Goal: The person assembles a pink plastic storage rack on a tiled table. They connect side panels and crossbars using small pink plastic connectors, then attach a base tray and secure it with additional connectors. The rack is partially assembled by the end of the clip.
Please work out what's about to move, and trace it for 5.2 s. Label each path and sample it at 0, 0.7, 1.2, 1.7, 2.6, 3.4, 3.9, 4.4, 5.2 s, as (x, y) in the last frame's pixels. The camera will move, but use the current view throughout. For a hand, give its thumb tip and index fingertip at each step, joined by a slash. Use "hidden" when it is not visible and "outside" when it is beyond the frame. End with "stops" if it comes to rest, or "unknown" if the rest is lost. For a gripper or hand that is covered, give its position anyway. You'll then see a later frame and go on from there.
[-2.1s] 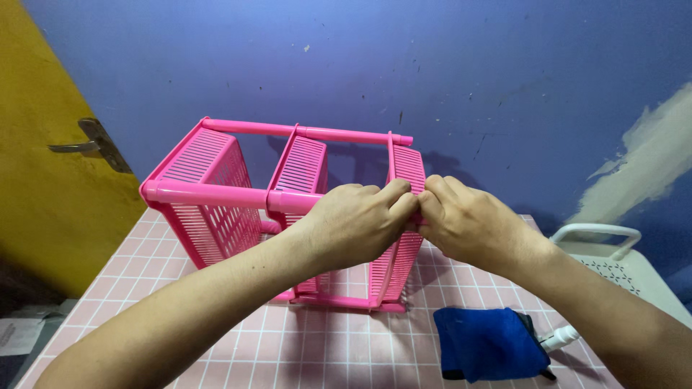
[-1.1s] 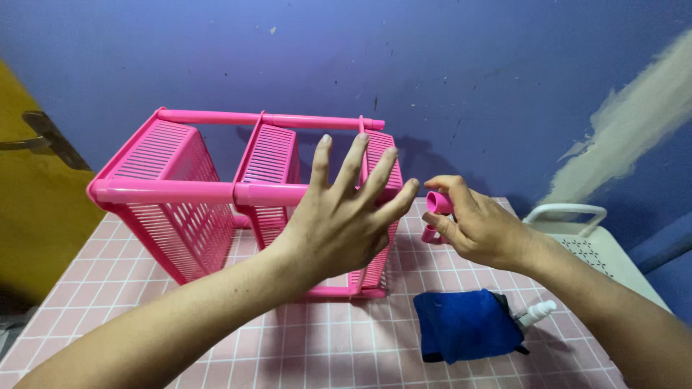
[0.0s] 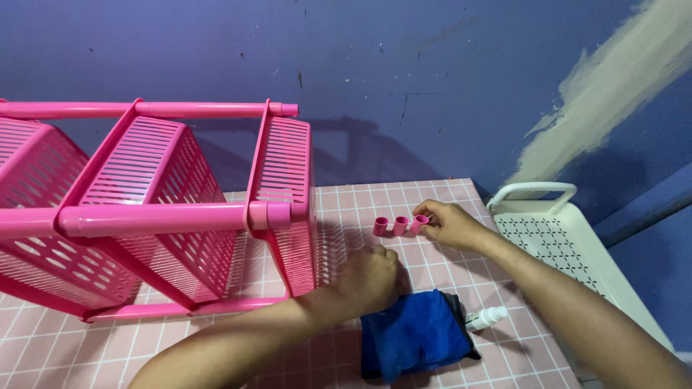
pink plastic storage rack: (146, 211) (146, 211) (146, 211) (146, 211) (146, 211) (146, 211) (155, 225) (141, 246) (133, 235)
small pink tube connector: (289, 335) (289, 335) (289, 335) (289, 335) (289, 335) (289, 335) (289, 335) (299, 326) (302, 308)
left hand: (394, 285)/(383, 265) (402, 293)/(382, 277) (342, 295)/(324, 289) (232, 138)/(227, 120) (270, 359)/(258, 338) (309, 321)/(298, 302) (309, 321)/(296, 301) (301, 355)/(292, 321) (100, 324)/(95, 328)
right hand: (419, 228)/(415, 215) (422, 230)/(416, 208) (395, 173)/(391, 144) (298, 127)/(299, 92) (359, 263)/(350, 240) (341, 310)/(336, 296) (351, 293)/(350, 289) (328, 319)/(328, 298) (146, 362)/(137, 335)

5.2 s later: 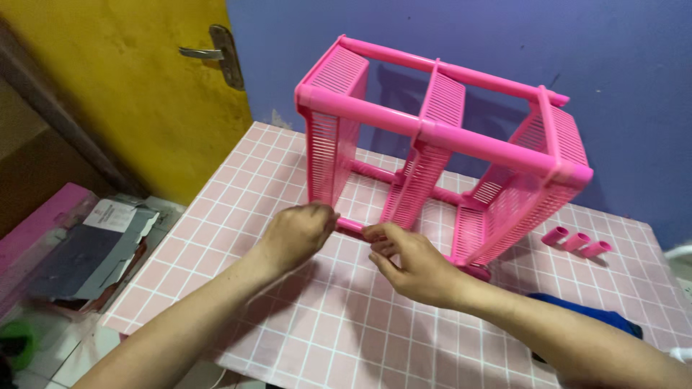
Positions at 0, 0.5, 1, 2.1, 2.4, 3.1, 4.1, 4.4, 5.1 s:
pink plastic storage rack: (427, 157) (427, 157) (427, 157) (427, 157) (403, 154) (403, 154) (389, 143) (392, 147) (395, 136)
small pink tube connector: (478, 272) (478, 272) (478, 272) (478, 272) (475, 271) (477, 266) (479, 262) (493, 259) (617, 250)
left hand: (335, 217)/(326, 220) (239, 166)/(223, 139) (241, 162)/(215, 140) (455, 284)/(451, 252) (460, 275)/(449, 254) (463, 274)/(451, 255) (460, 268)/(448, 244) (455, 270)/(444, 247) (562, 276)/(535, 257)
right hand: (372, 256)/(367, 234) (309, 246)/(305, 231) (316, 247)/(317, 235) (488, 291)/(493, 266) (467, 284)/(473, 264) (468, 276)/(472, 258) (471, 273)/(473, 248) (486, 268)/(485, 253) (613, 257)/(610, 245)

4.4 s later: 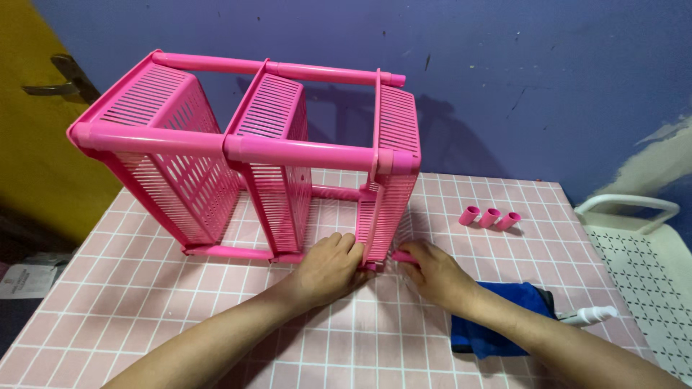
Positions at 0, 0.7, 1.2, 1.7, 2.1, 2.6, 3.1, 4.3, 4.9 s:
small pink tube connector: (404, 256) (512, 223) (529, 217) (511, 224) (511, 227) (522, 226) stops
left hand: (371, 276)/(357, 254) (463, 263)/(439, 247) (466, 225)/(451, 199) (456, 224)/(448, 202) (457, 223)/(450, 206) (461, 256)/(452, 236) (419, 218)/(414, 197) (374, 171)/(360, 157) (386, 64)/(367, 68)
right hand: (401, 265)/(399, 250) (511, 230)/(509, 218) (530, 220)/(526, 211) (513, 232)/(509, 218) (509, 236)/(506, 221) (530, 219)/(534, 190) (461, 219)/(466, 179) (390, 187)/(388, 140) (412, 83)/(409, 65)

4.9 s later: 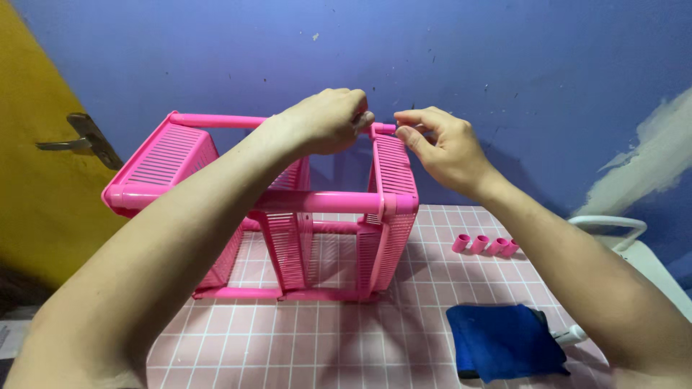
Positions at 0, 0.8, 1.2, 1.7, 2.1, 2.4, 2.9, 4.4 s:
pink plastic storage rack: (276, 207) (282, 209) (285, 209) (281, 209) (278, 208) (242, 205) (276, 216) (284, 233)
shallow pink slotted tray: (391, 216) (390, 214) (389, 213) (386, 216) (387, 213) (388, 217) (386, 226) (379, 230)
left hand: (375, 118)/(358, 120) (383, 121)/(375, 134) (377, 125)/(373, 135) (373, 126)/(362, 138) (374, 133)/(360, 125) (365, 189)/(358, 158) (290, 269)/(280, 261) (300, 187)/(287, 204)
right hand: (398, 133)/(394, 118) (382, 132)/(373, 123) (384, 131)/(374, 125) (380, 133)/(374, 125) (399, 132)/(394, 119) (434, 178)/(423, 152) (374, 280)/(399, 234) (376, 193)/(389, 209)

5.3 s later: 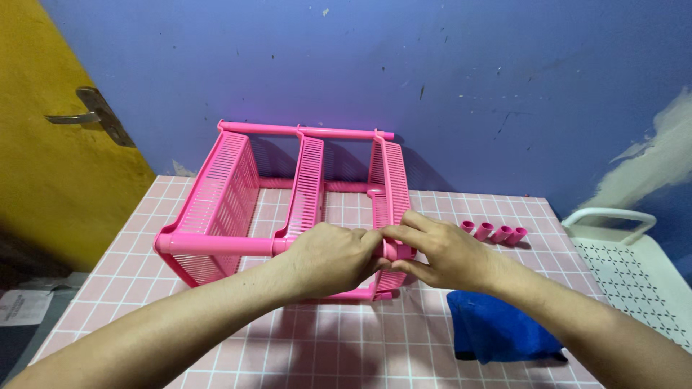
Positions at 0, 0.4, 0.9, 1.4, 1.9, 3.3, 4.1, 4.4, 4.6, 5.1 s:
pink plastic storage rack: (297, 211) (296, 211) (296, 213) (296, 213) (291, 216) (291, 216) (282, 218) stops
left hand: (383, 264)/(367, 248) (388, 266)/(368, 247) (395, 278)/(367, 247) (369, 319)/(358, 290) (375, 313)/(359, 300) (380, 273)/(371, 253) (381, 274)/(370, 258) (381, 273)/(371, 257) (380, 274)/(371, 256) (386, 276)/(368, 254)
right hand: (395, 270)/(381, 231) (394, 271)/(381, 236) (399, 275)/(387, 232) (404, 305)/(416, 262) (389, 296)/(396, 257) (401, 284)/(394, 226) (418, 278)/(407, 239) (401, 278)/(392, 248) (402, 279)/(392, 247) (400, 289)/(388, 243)

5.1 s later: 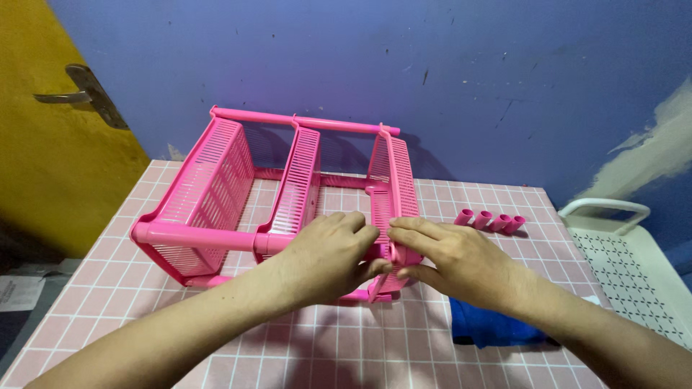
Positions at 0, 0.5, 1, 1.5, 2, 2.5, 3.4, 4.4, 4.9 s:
pink plastic storage rack: (281, 201) (288, 216) (288, 219) (291, 217) (290, 218) (280, 214) (293, 194) stops
shallow pink slotted tray: (394, 207) (397, 214) (394, 217) (397, 216) (404, 217) (418, 223) (520, 164) (463, 246) (444, 240)
left hand: (385, 266)/(367, 243) (364, 165)/(359, 149) (377, 139)/(369, 128) (376, 136)/(376, 130) (383, 138)/(374, 132) (383, 137)/(377, 129) (448, 208)/(447, 193) (410, 271)/(413, 263) (423, 282)/(408, 270)
right hand: (399, 279)/(388, 232) (420, 164)/(420, 152) (391, 146)/(390, 143) (387, 143)/(384, 141) (397, 138)/(410, 141) (415, 135)/(417, 147) (583, 113)/(581, 122) (547, 242)/(557, 258) (521, 257)/(531, 267)

